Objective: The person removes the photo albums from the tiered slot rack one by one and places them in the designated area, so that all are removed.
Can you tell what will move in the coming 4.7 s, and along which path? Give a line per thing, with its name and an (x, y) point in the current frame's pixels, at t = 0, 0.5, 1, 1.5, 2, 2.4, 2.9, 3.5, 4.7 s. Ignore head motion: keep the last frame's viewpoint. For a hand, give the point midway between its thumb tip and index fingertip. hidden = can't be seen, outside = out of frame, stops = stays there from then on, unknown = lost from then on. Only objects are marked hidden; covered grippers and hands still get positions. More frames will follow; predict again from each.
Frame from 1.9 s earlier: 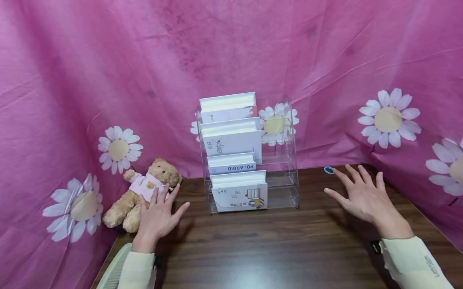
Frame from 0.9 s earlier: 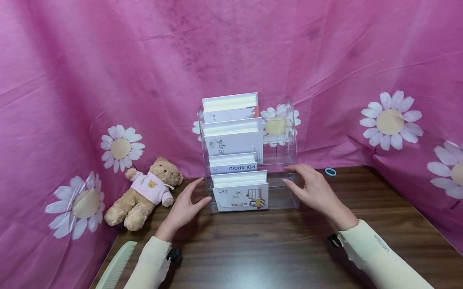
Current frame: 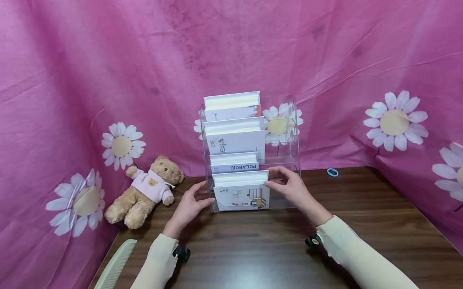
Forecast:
white photo album with cartoon illustration: (242, 196) (242, 196) (242, 195) (242, 196) (243, 194) (244, 192) (247, 189) (253, 188) (278, 184)
right hand: (272, 178) (269, 184) (270, 183) (269, 183) (270, 181) (271, 180) (276, 175) (282, 172) (315, 169)

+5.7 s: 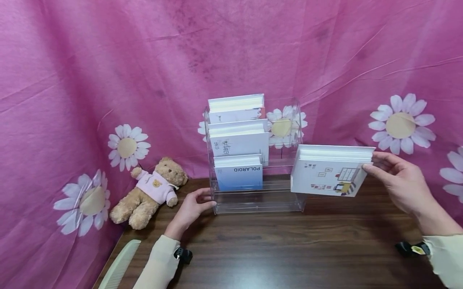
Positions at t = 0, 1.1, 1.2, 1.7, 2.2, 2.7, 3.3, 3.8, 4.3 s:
white photo album with cartoon illustration: (330, 174) (350, 195) (350, 197) (348, 203) (346, 203) (346, 204) (345, 204) (343, 205) (343, 210)
right hand: (375, 163) (394, 183) (392, 185) (387, 190) (386, 190) (383, 188) (381, 188) (376, 189) (374, 194)

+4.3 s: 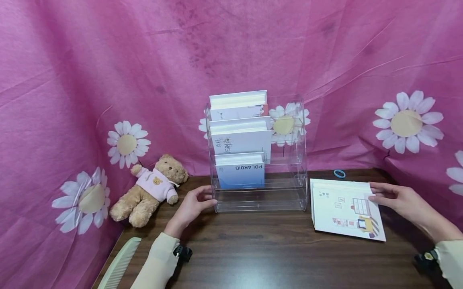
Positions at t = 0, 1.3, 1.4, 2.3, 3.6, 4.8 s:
right hand: (378, 194) (370, 189) (370, 189) (369, 189) (372, 184) (342, 174)

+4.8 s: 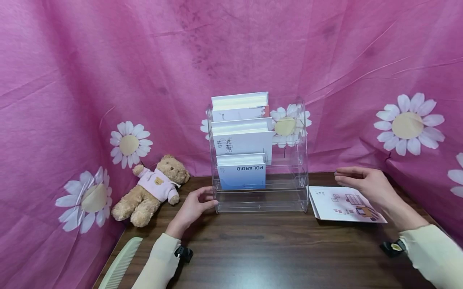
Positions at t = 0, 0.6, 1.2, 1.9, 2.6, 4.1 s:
right hand: (343, 175) (314, 168) (287, 164) (275, 164) (268, 161) (267, 163)

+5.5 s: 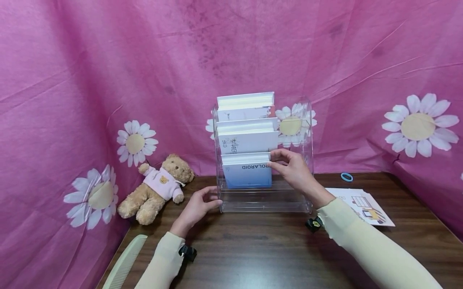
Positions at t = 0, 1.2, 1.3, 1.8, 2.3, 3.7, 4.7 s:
blue and white Polaroid photo album: (247, 173) (251, 169) (252, 168) (254, 168) (254, 174) (253, 196) (251, 219)
right hand: (273, 161) (279, 156) (280, 156) (282, 156) (283, 161) (283, 183) (279, 207)

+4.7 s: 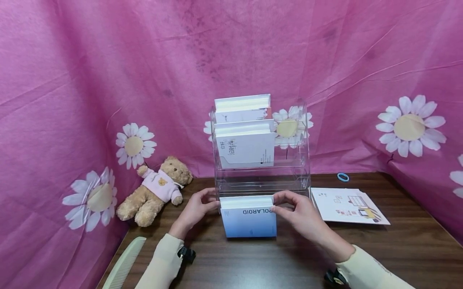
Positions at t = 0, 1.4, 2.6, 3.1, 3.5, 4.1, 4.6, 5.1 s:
blue and white Polaroid photo album: (249, 219) (245, 239) (244, 237) (242, 239) stops
right hand: (276, 206) (271, 226) (270, 217) (268, 219) (266, 220) (265, 223) stops

